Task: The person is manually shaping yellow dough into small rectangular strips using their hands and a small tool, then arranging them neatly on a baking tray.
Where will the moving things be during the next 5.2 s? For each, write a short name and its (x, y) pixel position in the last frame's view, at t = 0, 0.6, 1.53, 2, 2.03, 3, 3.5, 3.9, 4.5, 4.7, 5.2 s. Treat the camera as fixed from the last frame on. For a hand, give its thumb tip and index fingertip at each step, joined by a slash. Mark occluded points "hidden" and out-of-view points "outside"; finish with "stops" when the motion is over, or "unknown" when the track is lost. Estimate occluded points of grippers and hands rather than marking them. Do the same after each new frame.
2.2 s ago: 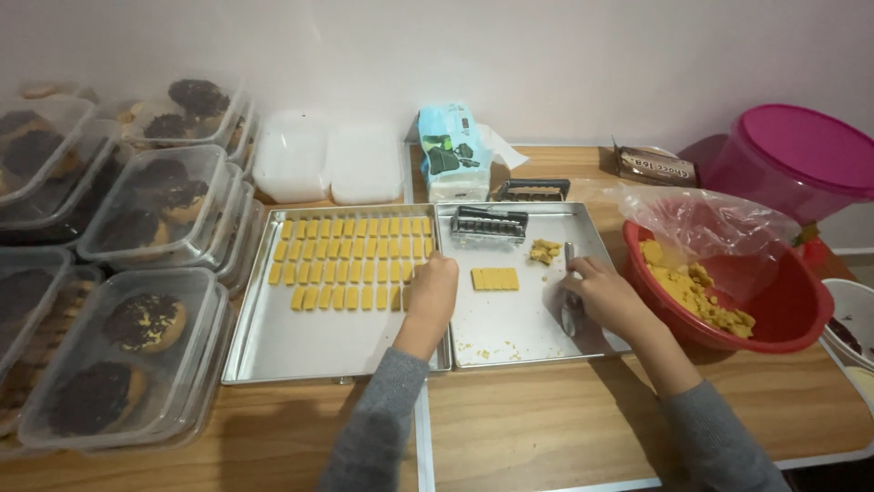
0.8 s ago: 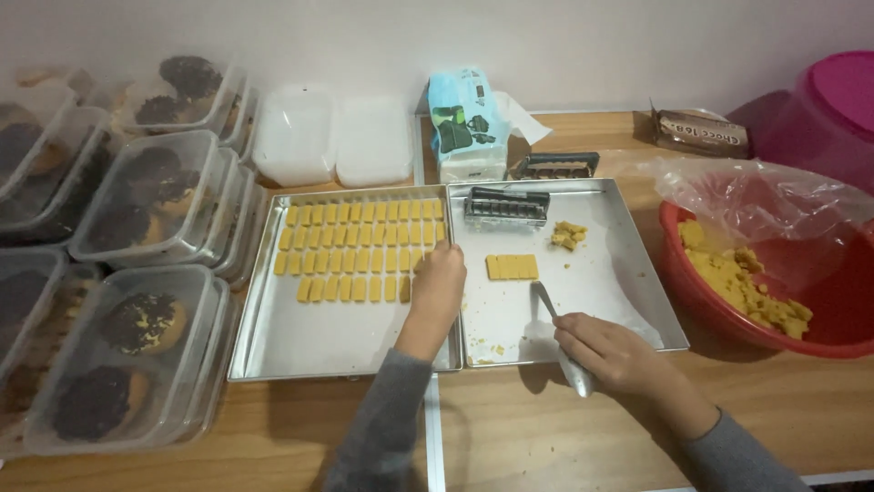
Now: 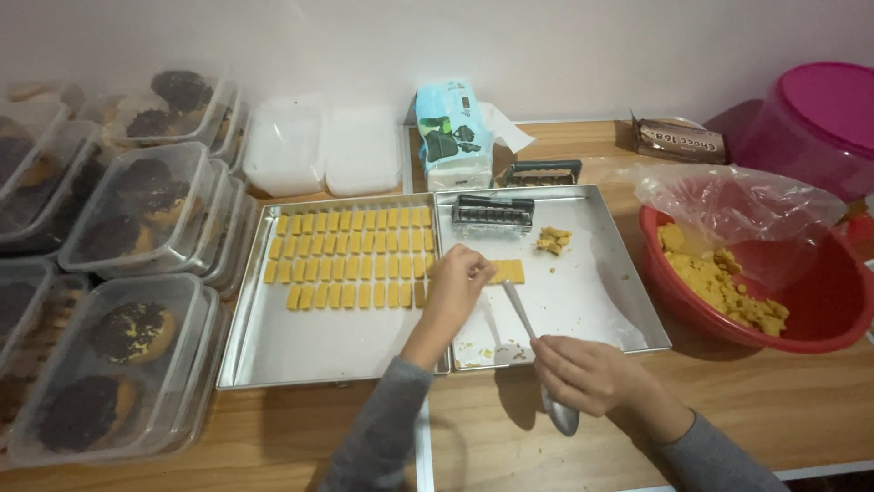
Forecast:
metal spoon: (539, 358) (647, 307) (675, 300) (674, 291) (674, 291) (568, 325) (546, 335) (538, 339) stops
left hand: (497, 268)/(492, 276) (512, 272)/(515, 278) (559, 239)/(563, 233) (558, 242)/(574, 230) (558, 242)/(575, 230) (448, 290)/(446, 279) (445, 289)/(447, 278) (442, 289)/(446, 276) (442, 293)/(446, 290) (442, 294)/(444, 295) (456, 300)/(457, 304)
right hand: (539, 375)/(537, 367) (626, 280)/(624, 274) (653, 269)/(652, 270) (655, 265)/(655, 267) (655, 264)/(655, 267) (549, 338)/(556, 322) (538, 340)/(534, 334) (533, 354)/(530, 343) (531, 360)/(528, 345) (531, 366)/(530, 346) (523, 352)/(524, 338)

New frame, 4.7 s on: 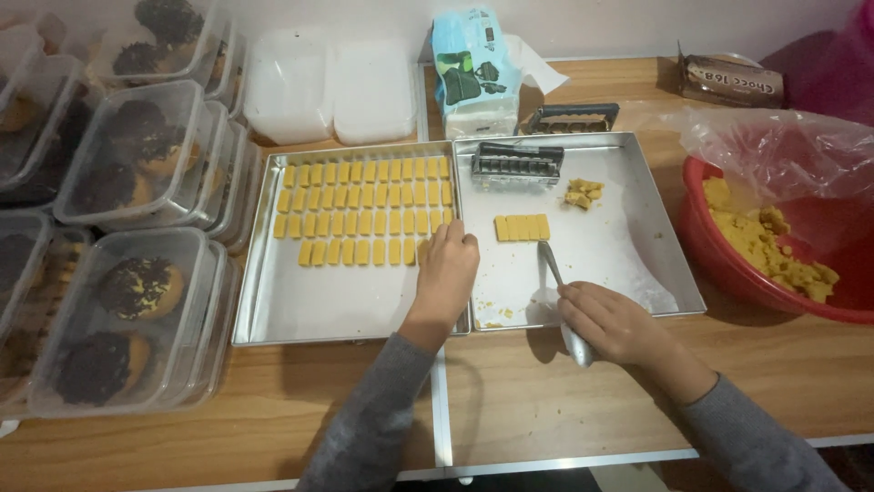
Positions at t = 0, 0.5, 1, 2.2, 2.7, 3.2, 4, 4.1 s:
metal spoon: (565, 302) (562, 298) (559, 280) (556, 265) (557, 270) (556, 270) (559, 266) (560, 264)
yellow dough strip: (544, 227) (544, 227) (544, 216) (543, 204) hidden hidden (538, 206) (539, 201)
left hand: (460, 250)/(462, 251) (474, 257)/(475, 261) (467, 257)/(463, 263) (467, 256)/(470, 257) (535, 200)/(545, 201) (536, 203)/(539, 199) stops
right hand: (555, 328)/(554, 307) (548, 314)/(549, 299) (538, 321)/(551, 281) (562, 303)/(548, 258) (567, 299)/(544, 259) (567, 299)/(545, 262) (576, 300)/(550, 258) (579, 300)/(551, 257)

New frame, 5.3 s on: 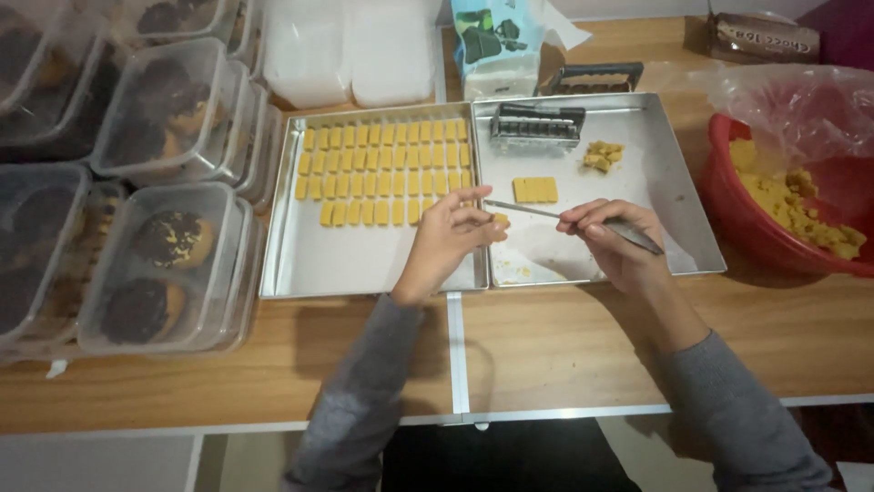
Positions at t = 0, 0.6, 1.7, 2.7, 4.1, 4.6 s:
metal spoon: (574, 221) (575, 225) (531, 269) (531, 264) (600, 225) (597, 225)
yellow dough strip: (500, 221) (498, 221) (494, 211) (497, 212) (522, 224) (522, 223)
left hand: (508, 229)/(490, 190) (505, 225)/(482, 183) (494, 214)/(492, 187) (493, 208)/(491, 187) (521, 223)/(514, 211) (519, 222)/(512, 211)
right hand: (587, 228)/(584, 227) (581, 236)/(580, 234) (519, 288)/(531, 291) (521, 283)/(530, 289) (632, 198)/(615, 221) (631, 197)/(610, 218)

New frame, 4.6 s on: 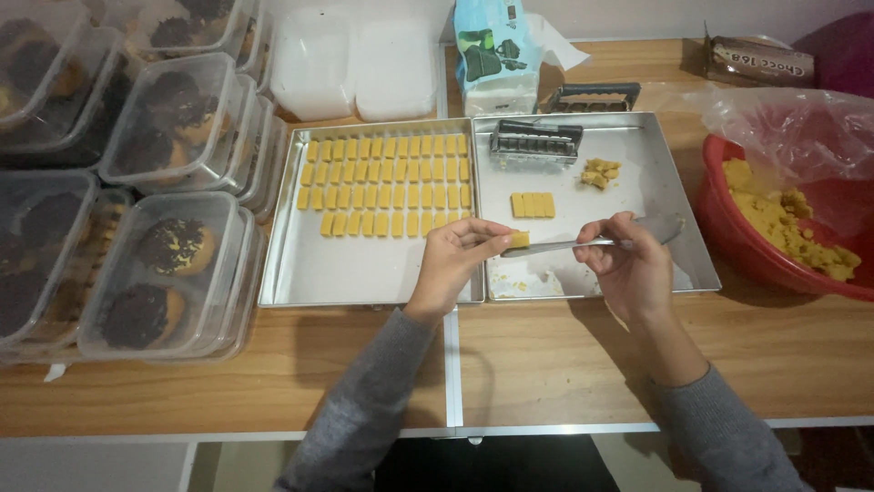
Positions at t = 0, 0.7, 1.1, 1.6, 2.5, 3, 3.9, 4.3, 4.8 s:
metal spoon: (593, 242) (591, 241) (592, 240) (590, 239) (541, 283) (536, 283) (536, 285) (543, 280) (533, 287)
yellow dough strip: (518, 239) (519, 241) (517, 240) (513, 236) (497, 229) stops
left hand: (515, 238)/(508, 227) (518, 241)/(510, 227) (515, 240)/(509, 229) (512, 236)/(504, 220) (502, 232)/(493, 210) stops
right hand: (625, 216)/(605, 236) (619, 218)/(600, 237) (621, 221)/(607, 235) (618, 220)/(607, 232) (526, 300)/(538, 302) (523, 306)/(531, 307) (523, 308)/(534, 308) (532, 303)/(542, 302) (518, 311)/(529, 314)

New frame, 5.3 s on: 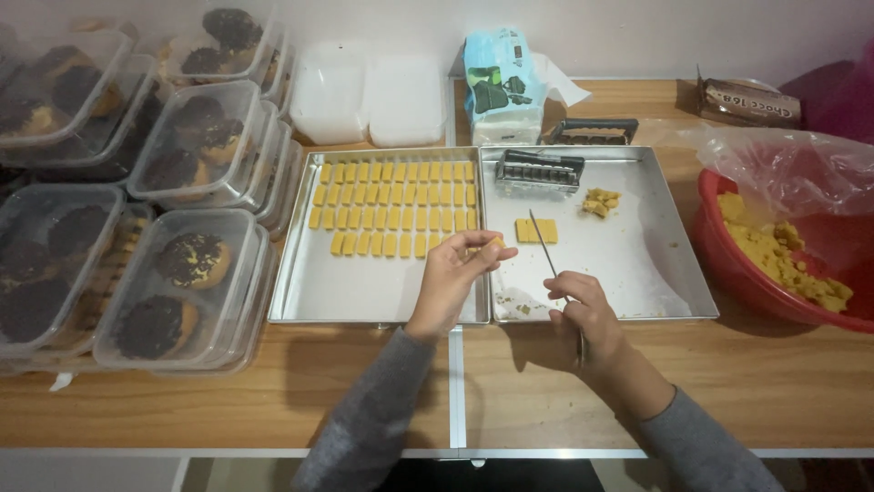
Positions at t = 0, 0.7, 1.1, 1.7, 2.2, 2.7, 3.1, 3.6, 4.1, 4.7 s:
metal spoon: (561, 284) (537, 302) (539, 304) (530, 306) (526, 306) (526, 306) (528, 307) (533, 306) (548, 286) (548, 287)
yellow dough strip: (497, 243) (499, 250) (505, 252) (501, 246) (501, 245) (502, 245) (501, 244) (493, 241) (335, 223) (321, 232)
left hand: (502, 246)/(500, 231) (492, 244)/(496, 225) (496, 246)/(498, 227) (491, 245)/(489, 224) (493, 244)/(495, 220) (493, 244)/(495, 218) (486, 238)/(495, 219) (486, 241)/(488, 222) (349, 223)/(348, 213) (321, 238)/(322, 227)
right hand: (550, 307)/(556, 310) (523, 325)/(535, 327) (526, 320)/(534, 322) (519, 328)/(532, 331) (510, 332)/(524, 334) (512, 330)/(525, 334) (515, 327)/(528, 334) (519, 323)/(533, 330) (542, 313)/(550, 320) (543, 311)/(552, 321)

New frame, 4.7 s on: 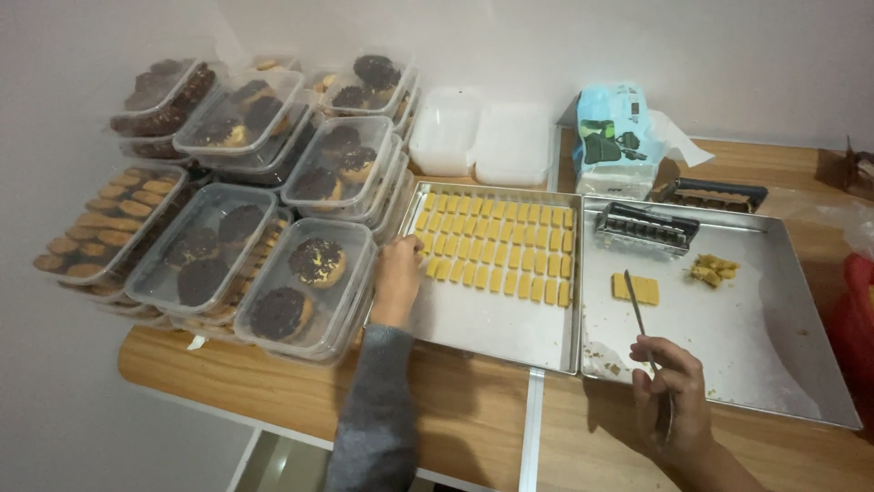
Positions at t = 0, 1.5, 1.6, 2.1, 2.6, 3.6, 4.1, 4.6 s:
metal spoon: (650, 353) (654, 352) (654, 352) (656, 351) (665, 349) (736, 327) (743, 326) (706, 363)
yellow dough strip: (419, 256) (419, 264) (419, 265) (418, 266) (418, 269) (419, 268) (426, 266) (436, 263)
left hand: (419, 262)/(421, 251) (407, 265)/(423, 263) (409, 266)/(423, 255) (408, 267)/(421, 259) (409, 272)/(425, 265) (418, 276)/(421, 262) (417, 264)/(421, 253) (569, 309)/(578, 292)
right hand: (640, 376)/(650, 390) (653, 378)/(665, 397) (652, 378)/(665, 396) (656, 378)/(667, 395) (662, 373)/(673, 391) (743, 342)/(742, 358) (738, 332)/(751, 351) (680, 384)/(686, 363)

